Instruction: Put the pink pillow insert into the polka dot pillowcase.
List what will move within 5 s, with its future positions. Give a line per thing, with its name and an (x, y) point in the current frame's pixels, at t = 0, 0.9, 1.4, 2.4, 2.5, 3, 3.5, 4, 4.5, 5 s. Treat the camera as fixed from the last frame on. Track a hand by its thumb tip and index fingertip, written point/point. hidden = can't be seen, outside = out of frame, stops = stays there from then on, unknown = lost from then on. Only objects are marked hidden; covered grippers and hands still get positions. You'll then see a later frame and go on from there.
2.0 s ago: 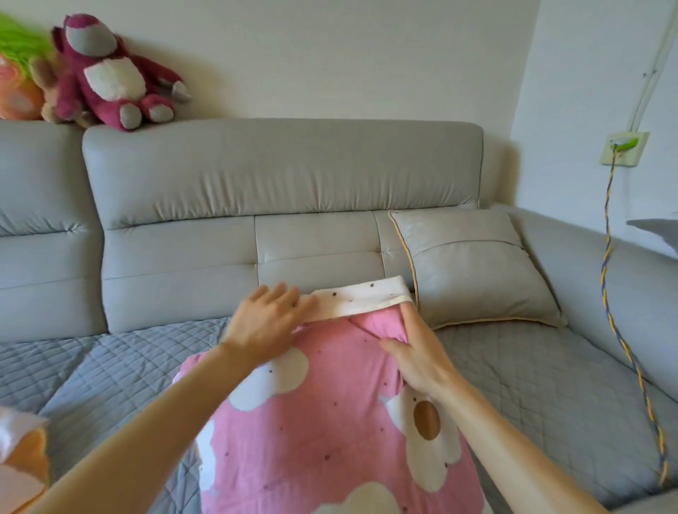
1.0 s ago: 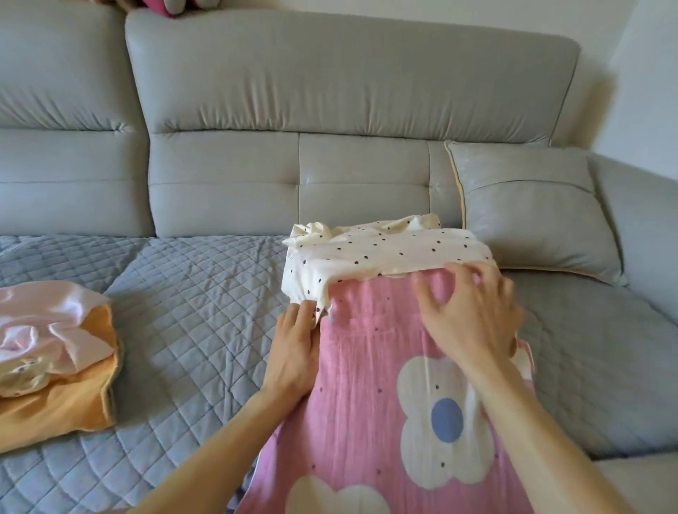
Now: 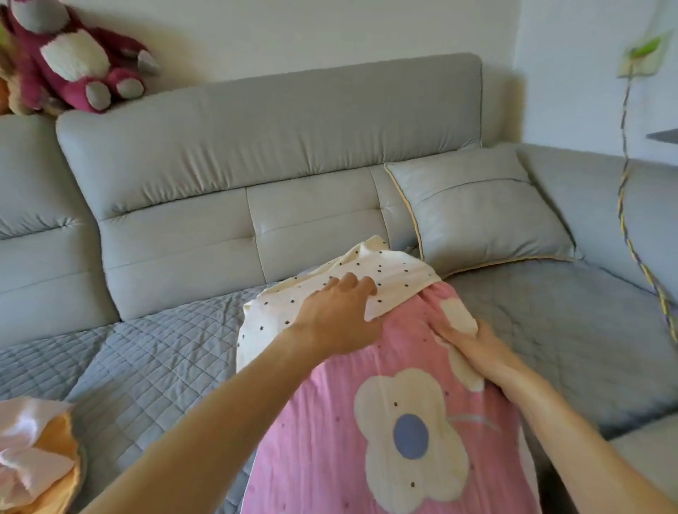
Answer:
pink floral pillow insert: (392, 429) (361, 388) (368, 415) (369, 461) (339, 483) (352, 457) (368, 477) (409, 409) (357, 370) (368, 382)
white polka dot pillowcase: (339, 286) (363, 261) (333, 301) (298, 322) (287, 317) (269, 317) (286, 320) (290, 311) (388, 219) (347, 239)
left hand: (382, 313)/(374, 285) (415, 216)/(417, 227) (291, 350)/(283, 341) (226, 375)/(229, 407) (225, 369)/(235, 393) (240, 422)/(238, 415) (251, 446)/(238, 424) (406, 293)/(411, 280) (392, 204)/(403, 212) (348, 266)/(357, 270)
right hand: (429, 320)/(458, 322) (368, 288)/(359, 264) (419, 326)/(417, 337) (282, 408)/(280, 394) (276, 381)/(274, 374) (253, 425)/(267, 353) (329, 394)/(320, 363) (395, 350)/(405, 340) (349, 268)/(346, 244) (386, 320)/(381, 267)

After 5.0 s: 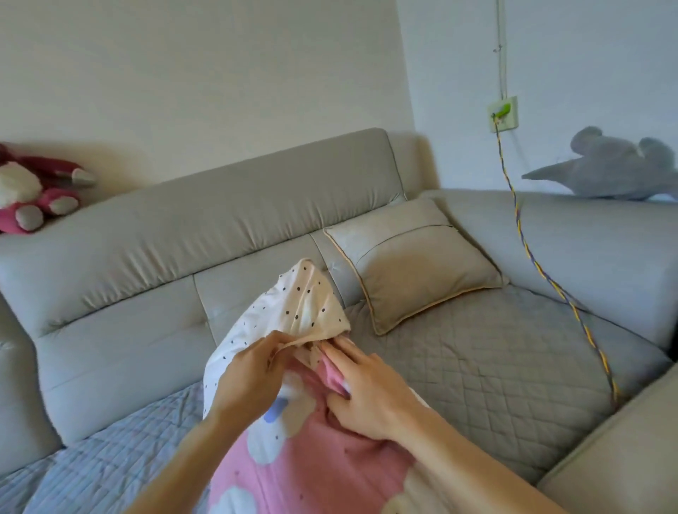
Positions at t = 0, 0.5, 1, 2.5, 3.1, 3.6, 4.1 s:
pink floral pillow insert: (318, 461) (344, 432) (345, 487) (377, 481) (358, 448) (333, 453) (361, 473)
white polka dot pillowcase: (281, 318) (297, 324) (281, 348) (270, 360) (284, 338) (321, 274) (310, 339)
left hand: (285, 343)/(295, 346) (275, 382)/(271, 358) (227, 441)/(216, 433) (268, 442)/(248, 448) (362, 314)/(368, 318) (348, 304)/(357, 305) (272, 400)/(267, 381)
right hand: (326, 391)/(317, 338) (394, 318)/(379, 307) (392, 338)/(385, 340) (380, 374)/(412, 371) (383, 399)/(375, 356) (300, 355)/(296, 326) (405, 376)/(407, 367)

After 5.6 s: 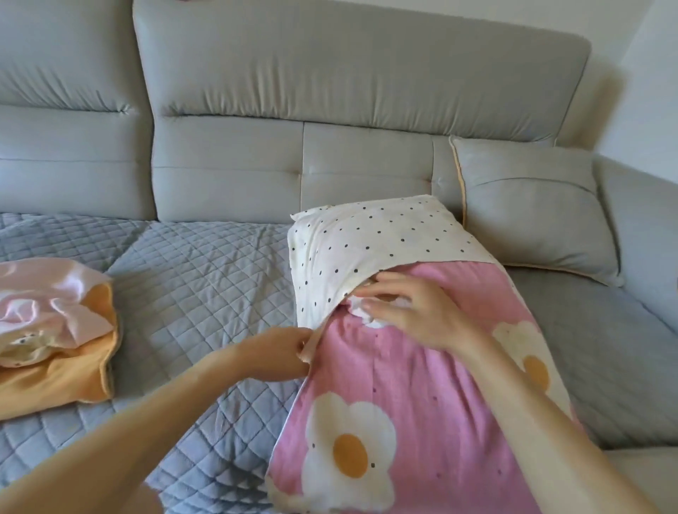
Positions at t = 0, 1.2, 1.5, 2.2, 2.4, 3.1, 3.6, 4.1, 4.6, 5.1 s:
pink floral pillow insert: (418, 382) (442, 317) (418, 342) (439, 347) (448, 347) (446, 340) (441, 347) (478, 345) (465, 310) (393, 334)
white polka dot pillowcase: (371, 238) (488, 194) (446, 197) (396, 232) (388, 229) (351, 245) (391, 214) (373, 229) (443, 205) (424, 223)
left hand: (315, 366)/(308, 365) (506, 217)/(510, 225) (461, 242)/(470, 246) (325, 283)/(319, 306) (338, 276)/(332, 300) (321, 376)/(317, 374) (421, 251)/(404, 254) (492, 259)/(483, 261) (499, 220)/(506, 240) (430, 241)/(408, 253)
right hand: (361, 306)/(353, 298) (484, 291)/(485, 240) (454, 256)/(451, 235) (385, 358)/(415, 311) (318, 387)/(350, 305) (333, 365)/(340, 357) (502, 301)/(509, 312) (519, 314)/(511, 340) (487, 278)/(502, 246) (458, 282)/(455, 288)

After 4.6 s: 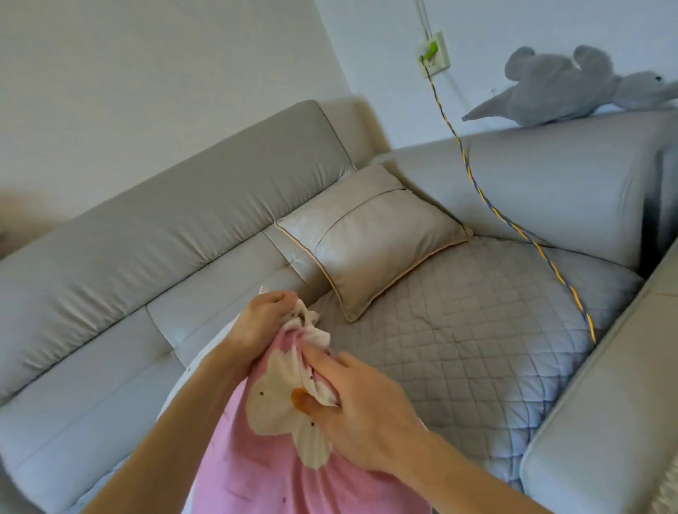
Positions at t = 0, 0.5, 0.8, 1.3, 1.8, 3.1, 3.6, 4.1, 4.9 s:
pink floral pillow insert: (291, 445) (297, 481) (304, 471) (306, 496) (339, 437) (380, 434) (233, 510) (361, 473) (343, 510)
white polka dot pillowcase: (228, 344) (231, 368) (231, 376) (191, 414) (178, 453) (237, 392) (190, 381) (259, 390) (223, 445)
left hand: (298, 305)/(302, 329) (247, 378)/(239, 404) (194, 507)/(179, 505) (168, 511)/outside outside (358, 322)/(363, 321) (282, 312)/(295, 320) (283, 466)/(275, 448) outside
right hand: (292, 394)/(292, 346) (315, 379)/(327, 375) (367, 364)/(374, 364) outside (247, 503)/outside (383, 390)/(394, 371) (267, 464)/(248, 420) (378, 374)/(369, 356) outside

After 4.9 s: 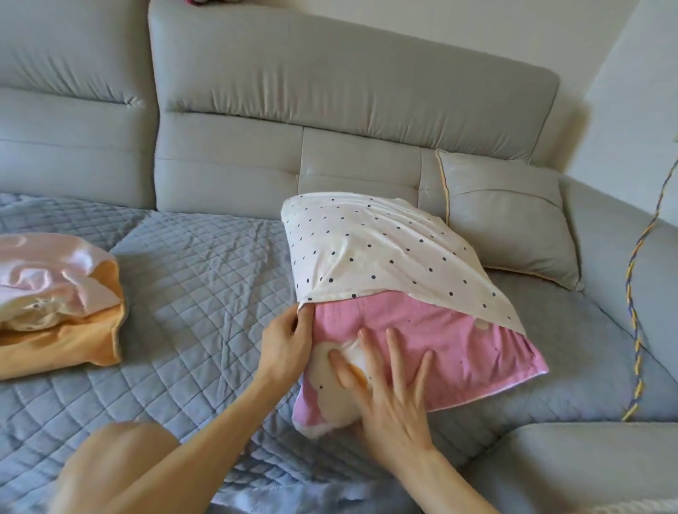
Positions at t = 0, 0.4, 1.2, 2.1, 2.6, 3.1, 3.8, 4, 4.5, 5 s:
pink floral pillow insert: (413, 350) (467, 288) (394, 371) (389, 310) (394, 381) (395, 389) (486, 255) (459, 312) (420, 388) (425, 292)
white polka dot pillowcase: (381, 254) (380, 190) (394, 258) (473, 228) (417, 271) (393, 289) (396, 179) (416, 223) (390, 282) (404, 219)
left hand: (305, 300)/(304, 333) (379, 216)/(364, 274) (358, 315)/(376, 288) (606, 225)/(603, 238) (420, 324)/(413, 289) (307, 364)/(309, 354) (403, 204)/(369, 256) (382, 258)/(375, 275) (366, 409)/(340, 360) (343, 274)/(350, 291)
right hand: (349, 404)/(340, 350) (366, 243)/(374, 233) (450, 365)/(488, 375) (468, 231)/(472, 221) (481, 330)/(492, 326) (354, 428)/(435, 400) (382, 197)/(375, 205) (364, 293)/(354, 276) (468, 389)/(490, 330) (487, 292)/(515, 289)

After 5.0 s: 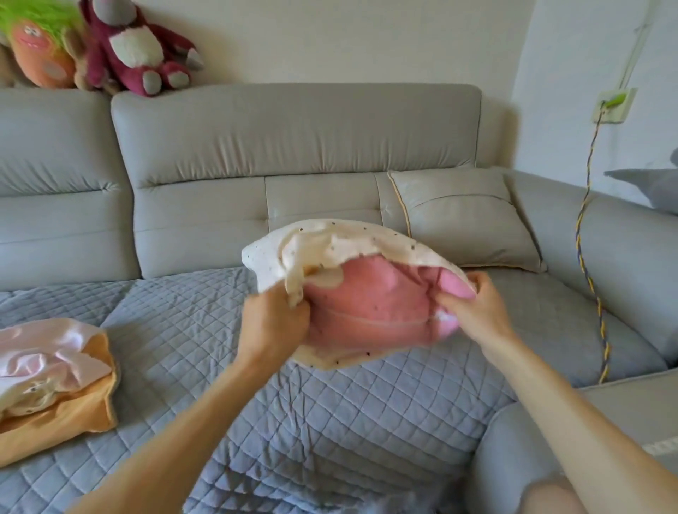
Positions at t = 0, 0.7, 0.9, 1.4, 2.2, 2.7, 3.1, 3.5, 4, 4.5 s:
pink floral pillow insert: (371, 302) (310, 120) (318, 132) (312, 120) (319, 183) (324, 135) (301, 116) (327, 121) (343, 124) (365, 189)
white polka dot pillowcase: (339, 244) (296, 218) (293, 219) (332, 198) (366, 218) (316, 214) (307, 221) (318, 212) (321, 228) (324, 236)
left hand: (293, 302)/(299, 315) (300, 158)/(279, 97) (321, 169)/(323, 77) (378, 129)/(403, 103) (386, 192)/(395, 178) (329, 155)/(323, 82) (215, 115)/(212, 128) (185, 82)/(199, 77) (188, 90)/(206, 100) (224, 93)/(238, 126)
right hand: (428, 291)/(454, 283) (369, 106)/(370, 97) (364, 129)/(381, 107) outside/(467, 5) (512, 44)/(492, 41) (378, 183)/(370, 147) (259, 173)/(240, 86) (277, 160)/(256, 85) (271, 159)/(221, 95) (259, 210)/(251, 173)

